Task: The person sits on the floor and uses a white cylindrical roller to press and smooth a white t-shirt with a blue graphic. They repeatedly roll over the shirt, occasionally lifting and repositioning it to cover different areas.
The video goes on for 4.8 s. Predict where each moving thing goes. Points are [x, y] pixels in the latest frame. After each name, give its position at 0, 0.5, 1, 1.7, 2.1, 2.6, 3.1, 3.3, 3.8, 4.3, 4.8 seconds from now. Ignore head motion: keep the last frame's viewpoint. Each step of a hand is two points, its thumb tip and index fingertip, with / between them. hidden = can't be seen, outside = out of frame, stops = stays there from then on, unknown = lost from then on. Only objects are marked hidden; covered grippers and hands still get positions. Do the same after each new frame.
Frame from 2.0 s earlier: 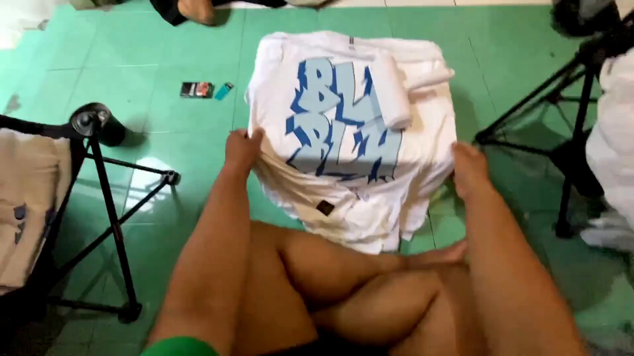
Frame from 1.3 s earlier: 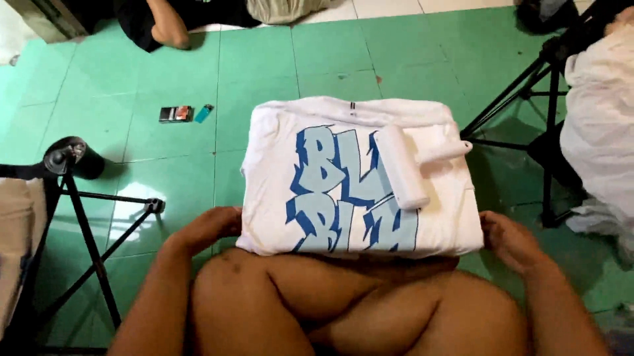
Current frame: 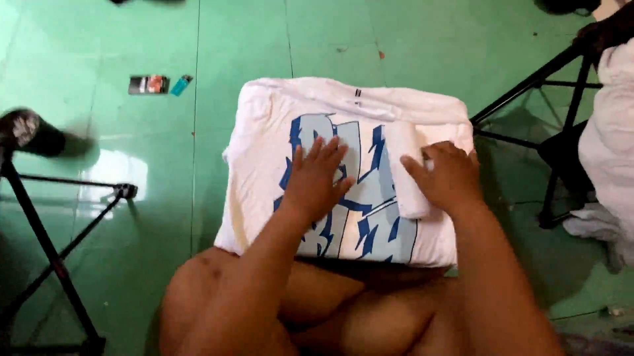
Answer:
white lint roller: [409, 170] [415, 176] [403, 172] [332, 169] [325, 173] [341, 173] [395, 171] [349, 180] [372, 178] [411, 179] [428, 179]
left hand: [352, 177]/[346, 147] [286, 152]/[284, 129] [275, 150]/[283, 133] [293, 147]/[290, 129] [286, 149]/[289, 127] [299, 148]/[300, 131] [307, 153]/[307, 132] stops
right hand: [404, 158]/[423, 156] [445, 166]/[448, 163] [456, 169]/[461, 157] [354, 143]/[356, 153] [354, 151]/[351, 160] [375, 159]/[373, 163] [434, 162]/[432, 169] [384, 165]/[378, 171] [419, 166]/[408, 170] [454, 165]/[453, 169] [469, 162]/[468, 175]

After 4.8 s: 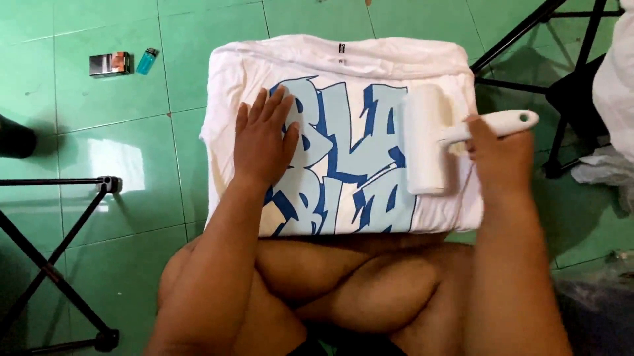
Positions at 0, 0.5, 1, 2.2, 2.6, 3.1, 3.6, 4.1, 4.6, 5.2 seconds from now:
white lint roller: [428, 138] [396, 140] [388, 125] [382, 141] [435, 122] [425, 137] [423, 172] [436, 147] stops
left hand: [295, 122]/[291, 96] [293, 123]/[289, 97] [295, 124]/[291, 100] [295, 125]/[292, 100] [359, 177]/[358, 135] [414, 275]/[431, 258] [292, 169]/[293, 132] [269, 59]/[274, 43] [293, 79]/[279, 94] [312, 76]/[299, 82]
right hand: [473, 117]/[472, 132] [436, 121]/[436, 129] [431, 105]/[429, 116] [420, 122]/[424, 126] [489, 99]/[486, 117] [479, 92]/[460, 108] [446, 106]/[439, 128] [426, 84]/[421, 50] [394, 97]/[379, 78] [370, 83]/[361, 35]

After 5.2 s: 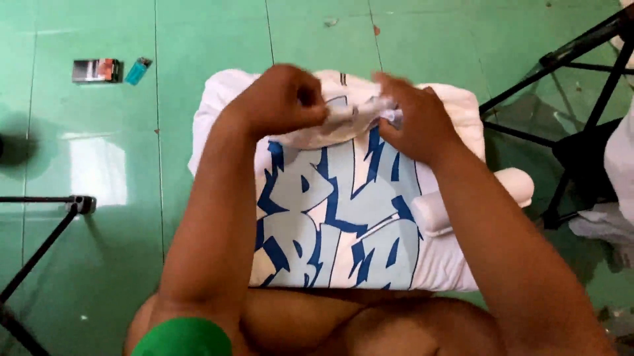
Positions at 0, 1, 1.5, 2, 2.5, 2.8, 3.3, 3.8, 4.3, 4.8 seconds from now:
white lint roller: [445, 210] [445, 210] [445, 210] [445, 210] [445, 210] [445, 210] [445, 210] [445, 210] [474, 203] [451, 222]
left hand: [319, 115]/[305, 121] [335, 100]/[330, 95] [324, 137]/[337, 132] [331, 74]/[311, 81] [306, 96]/[280, 104] [310, 57]/[299, 51] [307, 152]/[326, 121] [316, 135]/[314, 77] [276, 46]/[264, 37] [315, 128]/[319, 89]
right hand: [379, 124]/[374, 74] [384, 133]/[385, 112] [374, 141]/[372, 123] [375, 150]/[364, 112] [372, 147]/[366, 125] [373, 142]/[371, 122] [371, 138]/[366, 117] unknown

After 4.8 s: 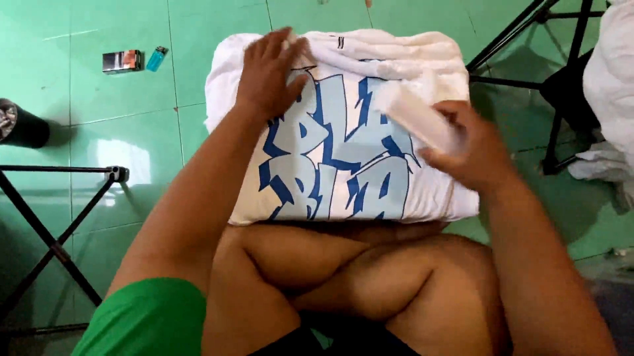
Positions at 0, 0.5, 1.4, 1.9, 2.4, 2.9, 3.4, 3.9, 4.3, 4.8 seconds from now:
white lint roller: [421, 116] [370, 131] [370, 131] [370, 131] [370, 131] [370, 131] [370, 131] [362, 136] [354, 147] [341, 118]
white t-shirt with blue graphic: [337, 157] [342, 149] [347, 134] [349, 127] [339, 124] [337, 121] [343, 119] [337, 126] stops
left hand: [306, 76]/[305, 40] [250, 47]/[249, 53] unknown
right hand: [420, 155]/[435, 111] [449, 65]/[449, 70] unknown

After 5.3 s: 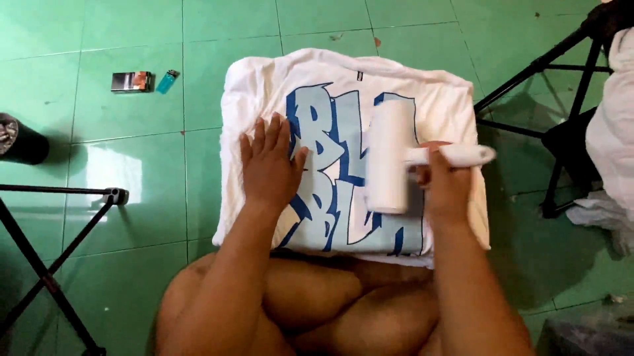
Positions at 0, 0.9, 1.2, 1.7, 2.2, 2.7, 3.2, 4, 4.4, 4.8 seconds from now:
white lint roller: [391, 157] [357, 178] [433, 185] [391, 183] [362, 189] [389, 195] [357, 181] [357, 172] [415, 175] [358, 185]
left hand: [303, 147]/[286, 123] [296, 151]/[281, 128] [297, 153]/[281, 129] [291, 153]/[288, 138] [295, 153]/[287, 131] [295, 162]/[295, 142] [291, 165]/[291, 153] [306, 156]/[296, 132] stops
right hand: [432, 148]/[423, 150] [388, 164]/[380, 168] [469, 166]/[463, 172] [420, 167]/[415, 170] [402, 174]/[390, 176] [435, 179]/[422, 179] [406, 168]/[391, 169] [402, 163]/[393, 166] [455, 166]/[448, 166] [396, 176]/[394, 178]

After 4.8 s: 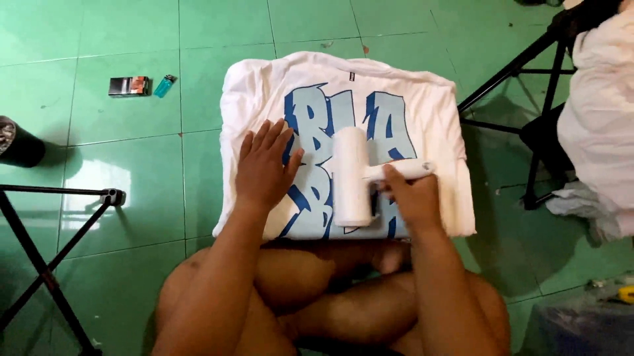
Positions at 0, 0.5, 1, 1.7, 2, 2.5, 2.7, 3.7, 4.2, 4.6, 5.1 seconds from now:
white lint roller: [353, 176] [399, 173] [435, 188] [438, 180] [374, 188] [397, 184] [382, 188] [373, 188] stops
right hand: [387, 168]/[385, 170] [440, 168]/[439, 171] [469, 177]/[466, 176] [470, 171]/[466, 169] [410, 173]/[408, 173] [443, 174]/[439, 174] [418, 174]/[414, 175] [425, 213]/[461, 172] unknown

